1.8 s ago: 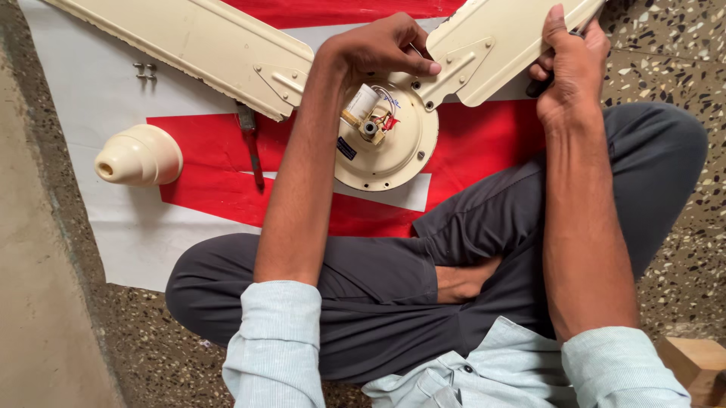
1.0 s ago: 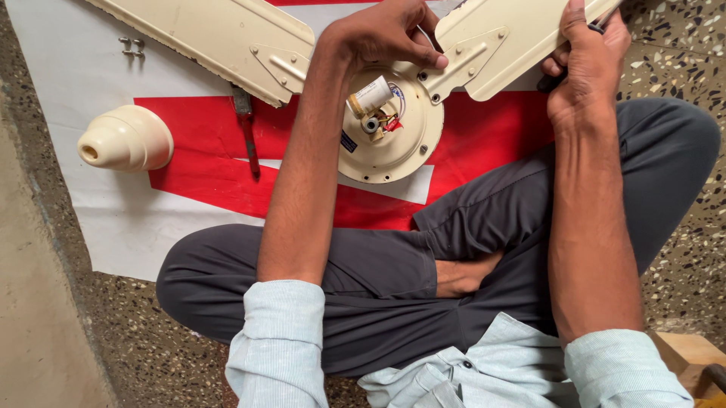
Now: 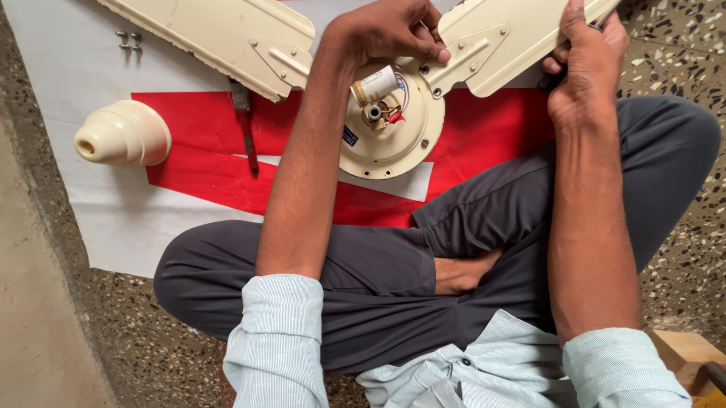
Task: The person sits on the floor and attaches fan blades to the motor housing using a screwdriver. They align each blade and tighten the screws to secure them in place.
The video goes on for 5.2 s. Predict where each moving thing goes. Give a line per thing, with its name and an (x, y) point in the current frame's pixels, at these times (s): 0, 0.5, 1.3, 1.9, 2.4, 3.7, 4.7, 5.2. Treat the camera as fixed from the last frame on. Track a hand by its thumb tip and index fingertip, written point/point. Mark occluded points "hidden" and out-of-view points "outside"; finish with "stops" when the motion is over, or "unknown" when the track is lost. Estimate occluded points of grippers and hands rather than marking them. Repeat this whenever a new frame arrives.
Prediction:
cream fan blade: (520, 32) (519, 31) outside outside outside outside outside outside
black-handled screwdriver: (549, 80) (553, 85) hidden hidden outside outside hidden hidden
small metal screw: (136, 48) (136, 48) (136, 48) (136, 48) (136, 48) outside (448, 43) (445, 46)
left hand: (445, 62)/(441, 45) (445, 62)/(440, 47) (449, 55)/(444, 46) (470, 15)/(469, 8) outside (483, 26)/(492, 9) (442, 30)/(440, 17) (445, 29)/(440, 18)
right hand: outside/(575, 4) (574, 17)/(575, 17) unknown

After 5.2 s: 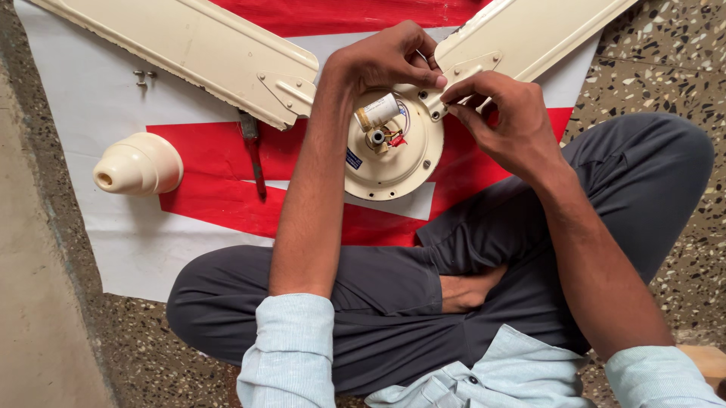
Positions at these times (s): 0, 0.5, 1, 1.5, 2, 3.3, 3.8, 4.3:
cream fan blade: (539, 28) (541, 33) (536, 37) (534, 40) stops
small metal screw: (446, 103) (447, 104) (434, 116) stops
right hand: (454, 110)/(447, 96) (454, 113)/(449, 94) (444, 120)/(439, 107) stops

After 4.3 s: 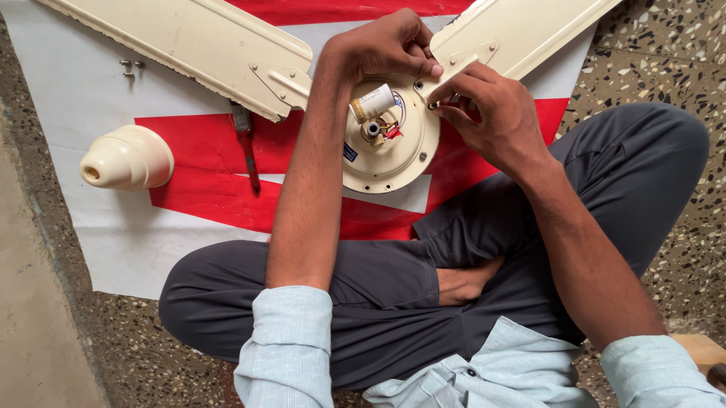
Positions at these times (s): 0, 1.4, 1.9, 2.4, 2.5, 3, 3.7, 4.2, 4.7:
left hand: (440, 79)/(432, 65) (439, 78)/(435, 70) (438, 79)/(434, 70) (442, 76)/(412, 66) (442, 76)/(414, 66) (439, 74)/(431, 66) stops
right hand: (439, 112)/(437, 99) (436, 111)/(435, 99) (436, 106)/(433, 98) (438, 106)/(434, 99) (437, 105)/(434, 98) (483, 90)/(502, 61) (523, 47)/(523, 42) stops

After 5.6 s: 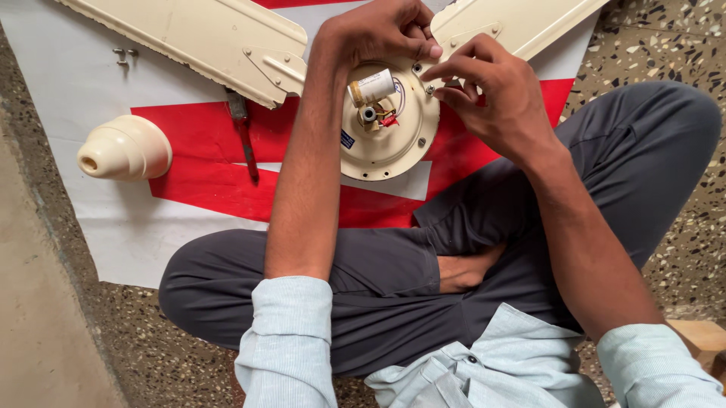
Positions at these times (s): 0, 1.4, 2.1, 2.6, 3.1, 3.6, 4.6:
right hand: (439, 95)/(431, 76) (427, 100)/(436, 80) (425, 98)/(435, 77) (427, 100)/(435, 83) (426, 99)/(435, 82) (429, 95)/(441, 80) (433, 87)/(447, 78)

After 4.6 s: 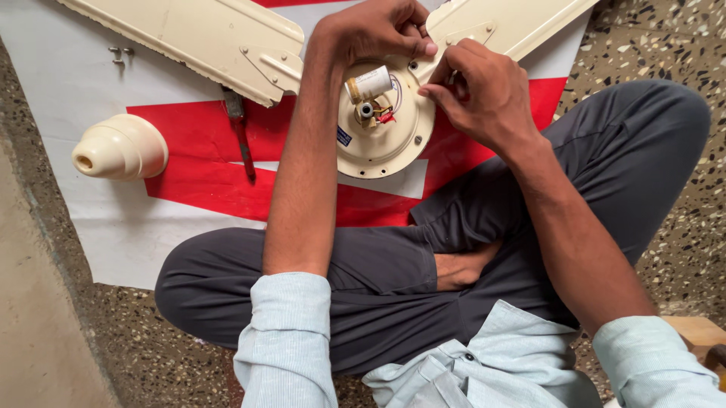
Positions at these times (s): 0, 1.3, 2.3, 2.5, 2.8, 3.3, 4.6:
cream fan blade: (520, 18) outside outside outside outside outside outside
small metal screw: (423, 86) hidden hidden hidden hidden outside outside
small metal screw: (118, 61) (118, 61) outside outside outside outside outside
left hand: (434, 52)/(426, 48) outside outside outside outside outside outside
right hand: (427, 88)/(440, 79) outside outside outside outside outside outside

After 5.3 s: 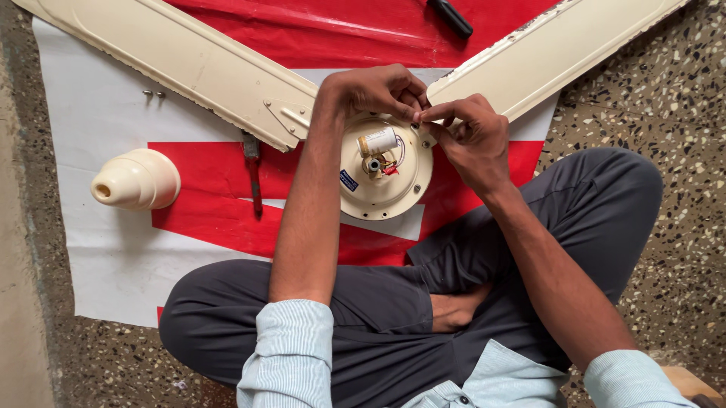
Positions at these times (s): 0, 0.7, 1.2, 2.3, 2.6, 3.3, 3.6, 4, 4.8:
cream fan blade: (563, 48) (549, 51) (536, 60) (524, 64) (524, 65) (520, 66) (519, 67) stops
small metal screw: (419, 121) (469, 109) (495, 92) (427, 121) (418, 121) (408, 122) stops
left hand: (418, 126)/(428, 117) (419, 123)/(427, 114) (418, 126)/(427, 116) (427, 101)/(432, 96) (430, 106)/(429, 96) stops
right hand: (426, 128)/(426, 113) (469, 114)/(479, 108) (493, 101)/(508, 93) (433, 125)/(433, 114) (425, 125)/(423, 114) (415, 130)/(410, 123) (418, 132)/(410, 126) (414, 131)/(412, 122) (411, 130)/(417, 121)

